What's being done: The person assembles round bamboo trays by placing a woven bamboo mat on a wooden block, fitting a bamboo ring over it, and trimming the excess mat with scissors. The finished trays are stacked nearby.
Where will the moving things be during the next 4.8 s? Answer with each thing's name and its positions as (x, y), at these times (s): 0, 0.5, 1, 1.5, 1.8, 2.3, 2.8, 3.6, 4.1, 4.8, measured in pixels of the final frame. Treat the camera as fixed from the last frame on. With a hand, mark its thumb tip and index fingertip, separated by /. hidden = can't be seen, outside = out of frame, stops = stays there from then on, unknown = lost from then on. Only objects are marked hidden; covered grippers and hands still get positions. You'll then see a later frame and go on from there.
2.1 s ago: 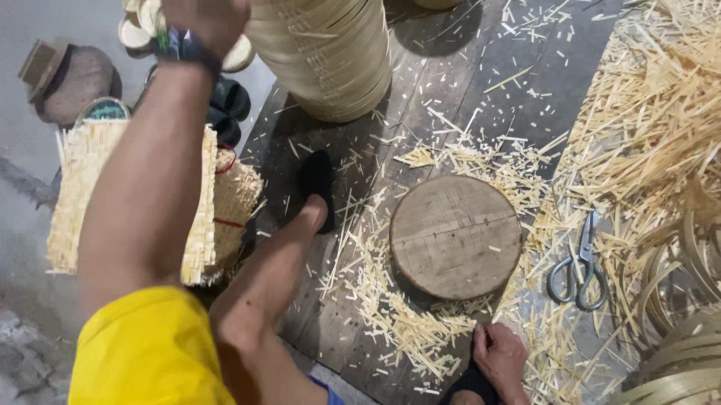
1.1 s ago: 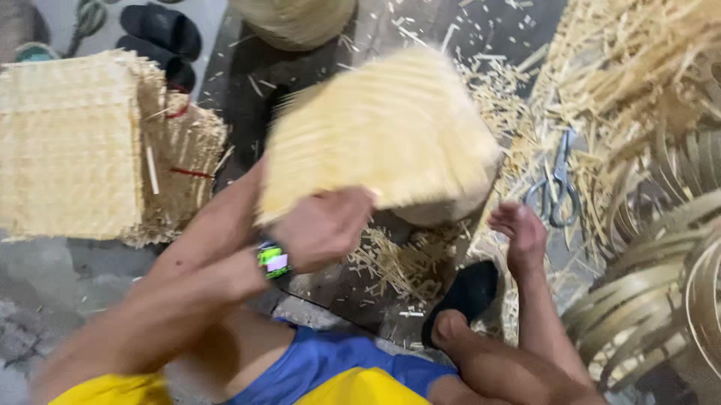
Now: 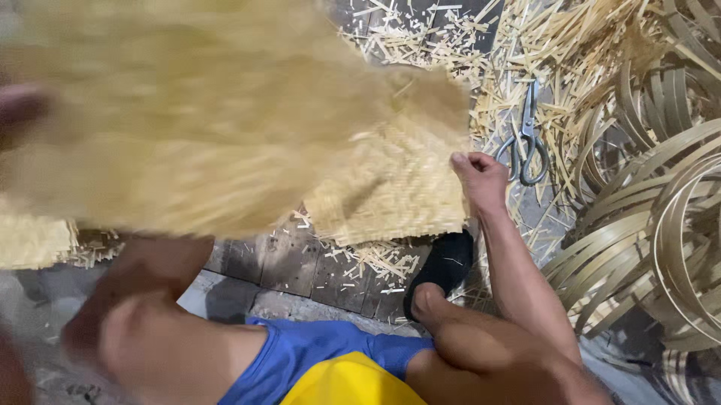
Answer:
woven bamboo mat: (394, 163) (398, 130) (404, 136) (423, 133) (409, 130) (394, 137) (412, 144) stops
woven bamboo mat: (191, 113) (13, 172) (67, 186) stops
bamboo ring: hidden hidden hidden hidden hidden outside outside (518, 152) (471, 116) (486, 374)
left hand: (137, 110)/(107, 91) (124, 154)/(74, 119) (337, 157)/(321, 148) (351, 170)/(352, 164) (333, 144)/(328, 134) (337, 142)/(304, 116) (348, 117)/(318, 82) (380, 118)/(394, 141) (336, 84)/(352, 111) (461, 158)/(439, 228)
right hand: (460, 156)/(460, 162) (463, 151)/(482, 145) (392, 185)/(398, 152) (396, 182)/(403, 148) (399, 183)/(408, 147) outside outside (685, 187)/(628, 191) (541, 223)/(582, 202) (435, 230)/(476, 225)

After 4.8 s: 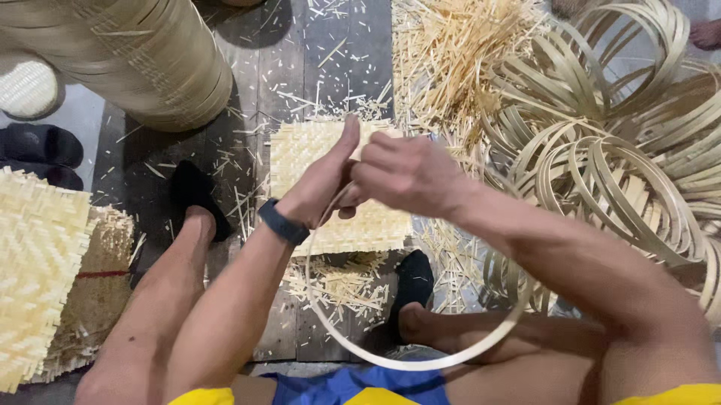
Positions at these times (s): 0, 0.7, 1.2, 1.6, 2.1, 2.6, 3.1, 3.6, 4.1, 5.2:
woven bamboo mat: (338, 191) (338, 191) (338, 191) (338, 191) (338, 191) (338, 191) (338, 191) (338, 191) (344, 172) (335, 194)
bamboo ring: (419, 270) (332, 94) (342, 157) (325, 141) (334, 179) (339, 182) (338, 182) (336, 188) (346, 182) (335, 202)
left hand: (346, 124)/(354, 183) (222, 119)/(255, 132) (237, 114)/(244, 135) (239, 150)/(245, 151) (273, 193)/(267, 190) (283, 198)/(275, 192) (282, 198)/(276, 194) (281, 200)/(273, 193) (327, 135)/(325, 135) (325, 140)/(317, 154)
right hand: (349, 177)/(372, 168) (451, 84)/(431, 76) (424, 113)/(412, 106) (397, 145)/(400, 132) (391, 175)/(392, 166) (392, 174)/(396, 172) (391, 173)/(394, 172) (384, 179)/(388, 171) (321, 251)/(313, 215) (367, 142)/(369, 160)

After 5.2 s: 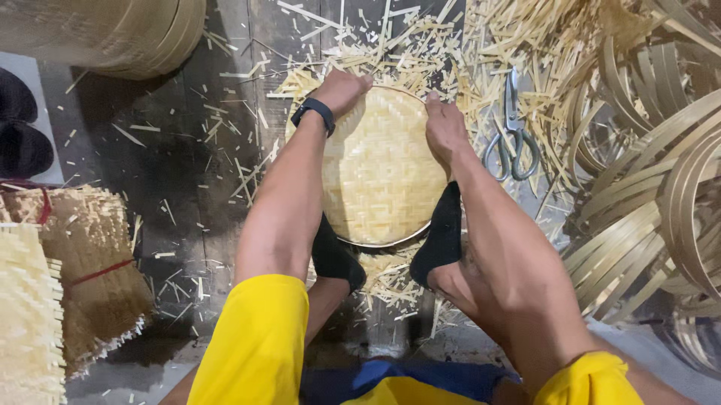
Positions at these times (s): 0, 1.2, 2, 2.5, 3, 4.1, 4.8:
woven bamboo mat: (377, 165) (379, 177) (364, 178) (480, 77) (403, 112) stops
bamboo ring: (377, 166) (379, 185) (371, 193) (433, 185) (410, 203) stops
round wooden block: hidden hidden hidden (409, 165) (409, 185) (382, 190) (385, 191)
metal scissors: (511, 133) (511, 133) (511, 133) (511, 133) (511, 133) (508, 195) (458, 149)
left hand: (370, 79)/(357, 96) (304, 121)/(306, 127) (286, 154)/(308, 146) (313, 117)/(332, 115) (390, 187)/(356, 159) (424, 206)/(410, 157) (425, 212)/(416, 160)
right hand: (433, 90)/(430, 112) (380, 90)/(396, 65) (432, 172)/(428, 156) (525, 131)/(492, 133) (422, 168)/(418, 121) (495, 204)/(510, 199) (468, 165)/(493, 150)

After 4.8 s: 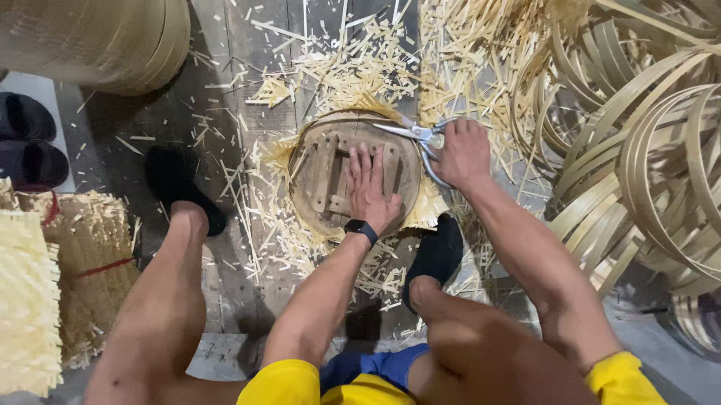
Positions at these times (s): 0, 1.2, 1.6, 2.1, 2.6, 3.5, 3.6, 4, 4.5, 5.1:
woven bamboo mat: (366, 107) (344, 104) (363, 108) (386, 124) (318, 132) (275, 154) (274, 154) (293, 132) (325, 111) (361, 108)
metal scissors: (424, 138) (434, 142) (446, 144) (430, 146) (418, 138) (435, 146) (416, 136) (429, 151) (415, 142) (413, 139)
left hand: (394, 195)/(378, 145) (401, 193)/(357, 162) (392, 217)/(370, 172) (377, 237)/(373, 186) (360, 245)/(374, 195) (384, 216)/(368, 160) (385, 216)/(369, 161) (368, 232)/(380, 178) (395, 194)/(351, 168) (384, 216)/(364, 173)
right hand: (433, 151)/(455, 136) (443, 155)/(456, 137) (449, 154)/(460, 142) (440, 153)/(454, 137) (429, 151)/(446, 131) (437, 154)/(453, 137) (427, 149)/(443, 130) (432, 152)/(450, 140) (427, 157)/(444, 133) (426, 159)/(440, 130)

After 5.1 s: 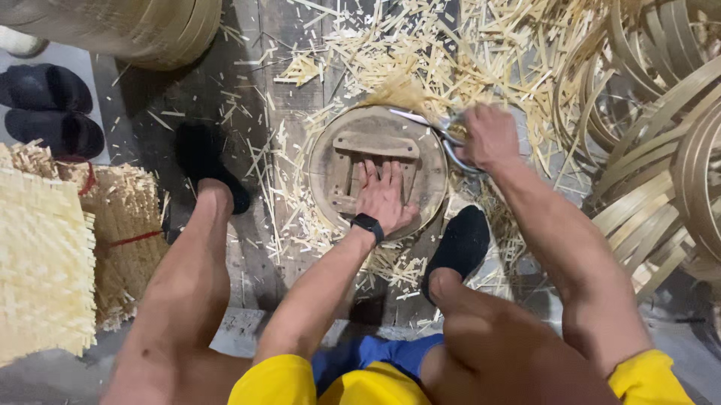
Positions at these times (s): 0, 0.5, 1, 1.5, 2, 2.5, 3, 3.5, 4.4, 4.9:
woven bamboo mat: (394, 96) hidden hidden hidden hidden hidden hidden hidden (393, 127) (325, 107)
bamboo ring: (379, 172) (377, 178) (376, 182) (378, 184) (377, 189) (373, 180) (377, 180) (389, 159) (400, 129) (325, 107)
round wooden block: (379, 173) (377, 178) (376, 182) (378, 188) (377, 182) (377, 182) (377, 182) (386, 160) (413, 152) (459, 189)
metal scissors: (446, 129) (447, 137) (448, 130) (528, 126) stops
left hand: (411, 208)/(392, 163) (394, 224)/(397, 173) (373, 230)/(397, 186) (388, 153)/(387, 152) (405, 136)/(404, 127) (337, 133)/(330, 131) (319, 170)/(315, 178) (339, 198)/(338, 201) (365, 189)/(347, 168) (239, 108)/(256, 114)
right hand: (457, 151)/(475, 121) (463, 148)/(478, 130) (461, 143)/(477, 130) (503, 158)/(535, 137) (431, 186)/(439, 187) (432, 198)/(438, 197) (437, 196)/(442, 195) (447, 185)/(451, 180) (443, 133)/(419, 129) (510, 165)/(470, 154)

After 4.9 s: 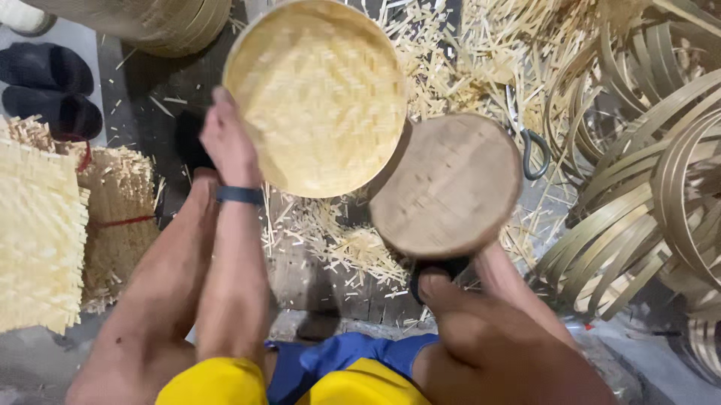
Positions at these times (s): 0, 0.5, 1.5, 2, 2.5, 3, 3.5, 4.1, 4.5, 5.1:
woven bamboo mat: (315, 99) (352, 132) hidden hidden hidden hidden hidden hidden hidden hidden
woven bamboo mat: (39, 236) (39, 236) (39, 236) (39, 236) (39, 236) outside (234, 122) (387, 129) (384, 129) (393, 124)
bamboo ring: (315, 99) (352, 132) hidden hidden hidden hidden hidden hidden hidden hidden
round wooden block: (446, 186) (368, 135) stops
left hand: (226, 95)/(244, 103) (274, 91)/(270, 102) unknown
right hand: (497, 165)/(458, 154) (449, 193)/(430, 195) (440, 187)/(439, 187) (442, 185)/(442, 186) (444, 185)/(441, 187) (448, 180)/(449, 184) (465, 157)/(470, 139) (456, 143)/(462, 140) (395, 172)/(401, 137) (387, 176)/(387, 141)

